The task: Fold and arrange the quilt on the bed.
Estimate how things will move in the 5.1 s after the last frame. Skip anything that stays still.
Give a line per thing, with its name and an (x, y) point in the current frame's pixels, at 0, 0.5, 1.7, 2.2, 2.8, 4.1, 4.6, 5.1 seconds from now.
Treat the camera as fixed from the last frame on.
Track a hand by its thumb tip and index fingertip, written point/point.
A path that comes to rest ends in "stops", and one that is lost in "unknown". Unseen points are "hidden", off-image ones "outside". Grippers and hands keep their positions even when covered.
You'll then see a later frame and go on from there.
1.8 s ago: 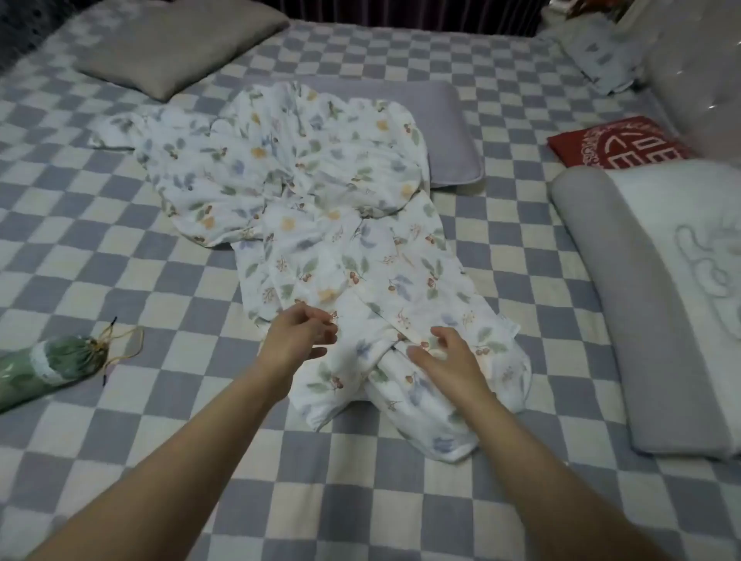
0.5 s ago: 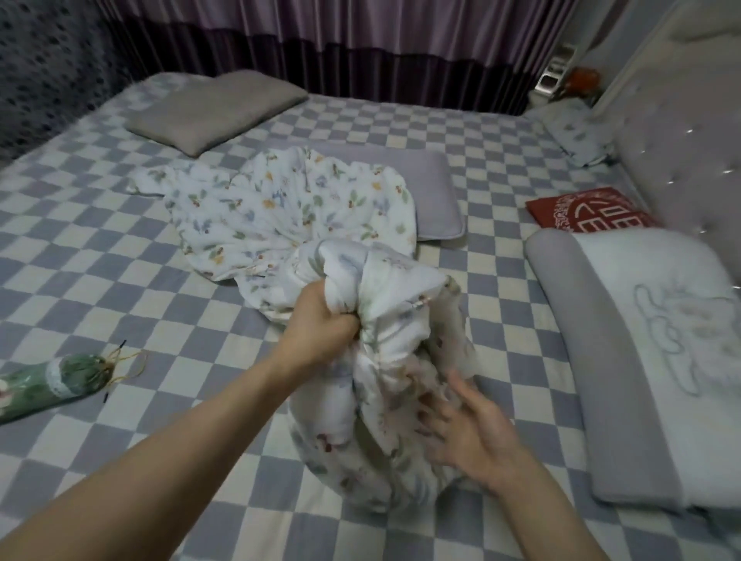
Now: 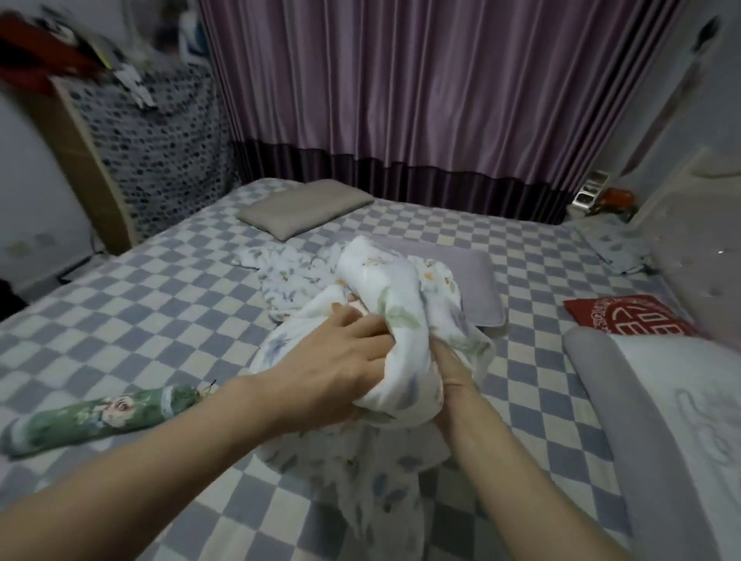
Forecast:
white floral quilt: (370, 347) (286, 388) (259, 327) (303, 319) (277, 308) (257, 331) (95, 268) outside
left hand: (380, 390)/(395, 376) (237, 399)/(241, 342) (183, 297)/(184, 286) (241, 318)/(236, 313) (249, 333)/(257, 334) (232, 329)/(231, 321) (92, 215)/(80, 207) outside

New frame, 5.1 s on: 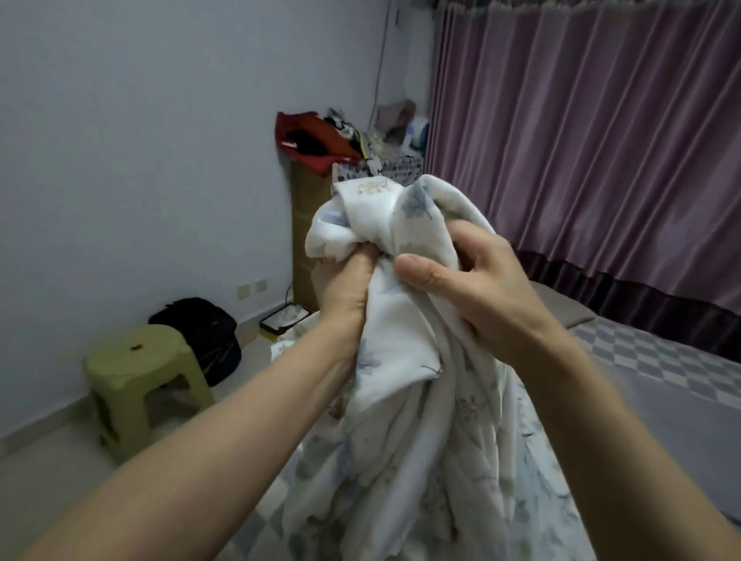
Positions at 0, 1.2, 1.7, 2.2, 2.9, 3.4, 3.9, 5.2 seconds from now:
white floral quilt: (411, 376) (188, 315) (174, 302) (162, 322) (158, 375) (155, 375) (144, 371) (189, 385)
left hand: (389, 235)/(381, 237) (148, 218)/(138, 214) (127, 204)/(131, 206) (88, 254)/(95, 257) (122, 344)/(119, 323) (120, 338)/(117, 319) (96, 318)/(97, 319) (140, 346)/(143, 336)
right hand: (394, 262)/(401, 253) (132, 216)/(127, 213) (158, 256)/(168, 248) (143, 255)/(142, 244) (113, 326)/(143, 308) (148, 322)/(156, 320) (129, 331)/(148, 326) (242, 369)/(244, 374)

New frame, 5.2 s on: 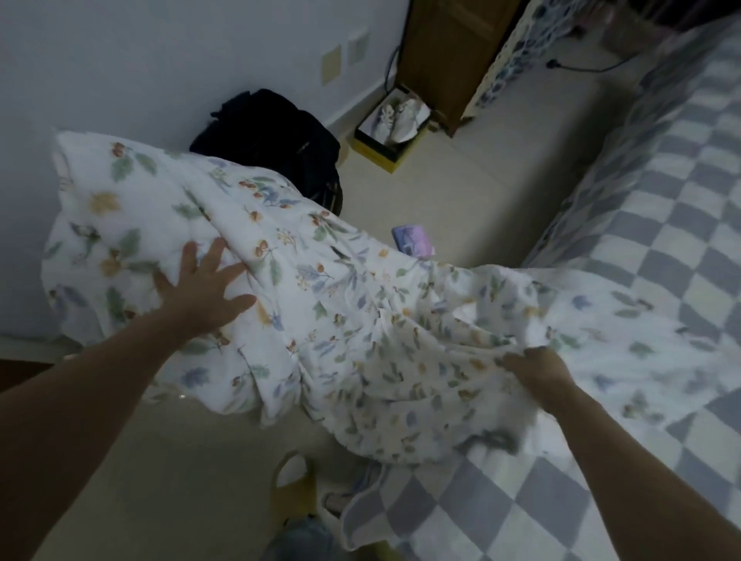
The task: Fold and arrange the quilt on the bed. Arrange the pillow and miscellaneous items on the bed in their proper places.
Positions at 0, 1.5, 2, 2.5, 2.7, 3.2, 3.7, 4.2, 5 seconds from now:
white floral quilt: (336, 312) (192, 276) (214, 272) (216, 282) (216, 282) (216, 282) hidden hidden hidden
left hand: (257, 292)/(246, 255) outside (91, 207)/(95, 229) (54, 178)/(53, 178) (28, 141)/(38, 137) outside/(656, 74) unknown
right hand: (500, 357)/(503, 367) (204, 225)/(215, 256) (276, 246)/(270, 263) (309, 229)/(303, 229) (344, 217)/(335, 209) outside unknown

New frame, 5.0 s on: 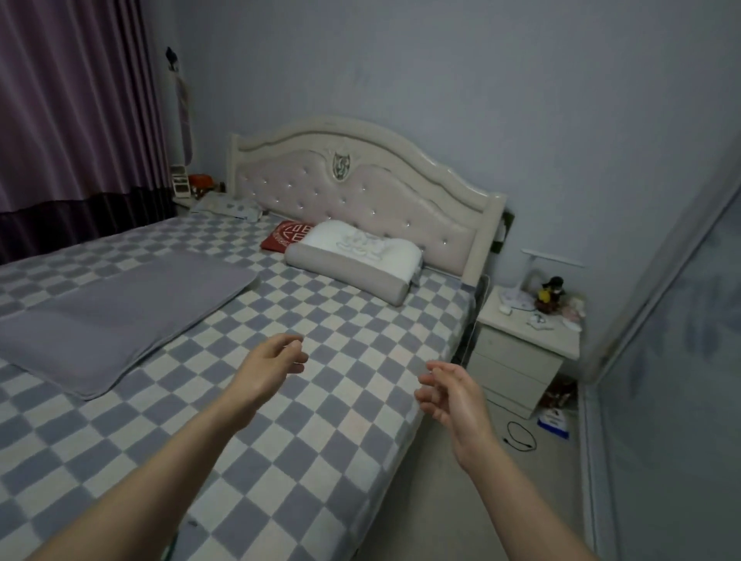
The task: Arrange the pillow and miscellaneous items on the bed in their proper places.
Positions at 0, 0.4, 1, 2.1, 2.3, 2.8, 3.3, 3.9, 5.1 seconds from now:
white and grey cat pillow: (354, 259) (354, 259) (354, 259) (354, 259) (354, 259) (362, 267) (358, 244) (270, 235) (264, 368)
left hand: (297, 337)/(305, 334) (387, 273)/(388, 273) (408, 243)/(405, 246) (385, 238)/(381, 242) (382, 243)/(378, 247) (378, 246)/(374, 251) (407, 223)/(379, 208) (349, 202)/(345, 176) (358, 253)/(355, 246)
right hand: (431, 370)/(423, 367) (472, 304)/(467, 302) (468, 249)/(465, 249) (414, 246)/(414, 247) (410, 253)/(411, 258) (402, 250)/(404, 255) (388, 205)/(388, 201) (347, 179)/(348, 172) (384, 259)/(380, 259)

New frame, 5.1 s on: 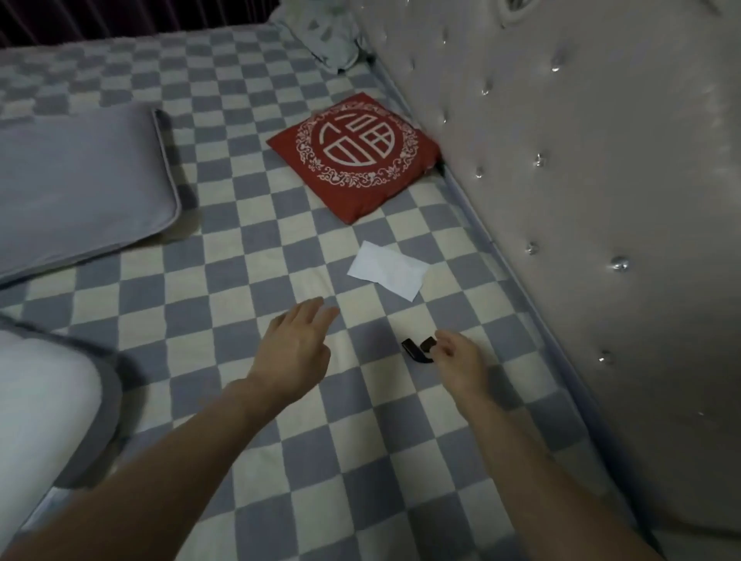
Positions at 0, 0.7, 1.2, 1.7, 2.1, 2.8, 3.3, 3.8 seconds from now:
black wristband: (418, 350) (418, 350) (374, 345) (394, 276) (431, 306) outside outside outside
white paper tissue: (389, 270) (389, 270) (389, 270) (389, 270) (417, 296) outside outside outside
left hand: (316, 334)/(334, 298) (334, 324)/(345, 301) (329, 322)/(341, 304) (332, 311)/(342, 295) (348, 326)/(361, 309) outside/(606, 545) outside outside
right hand: (435, 348)/(433, 334) (411, 318)/(418, 315) (382, 356)/(386, 336) (400, 286)/(400, 291) (436, 318)/(441, 317) outside outside outside

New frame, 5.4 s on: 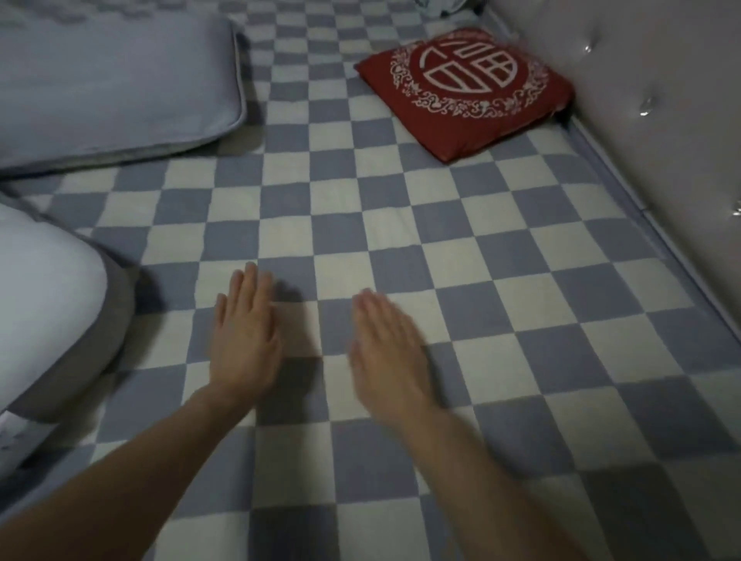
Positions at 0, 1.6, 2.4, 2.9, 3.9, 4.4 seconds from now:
left hand: (268, 309)/(260, 267) (408, 200)/(398, 177) (411, 205)/(396, 189) (565, 431)/(540, 386) outside outside
right hand: (343, 331)/(351, 288) (415, 141)/(422, 122) (559, 211)/(570, 210) (598, 385)/(599, 355) outside outside

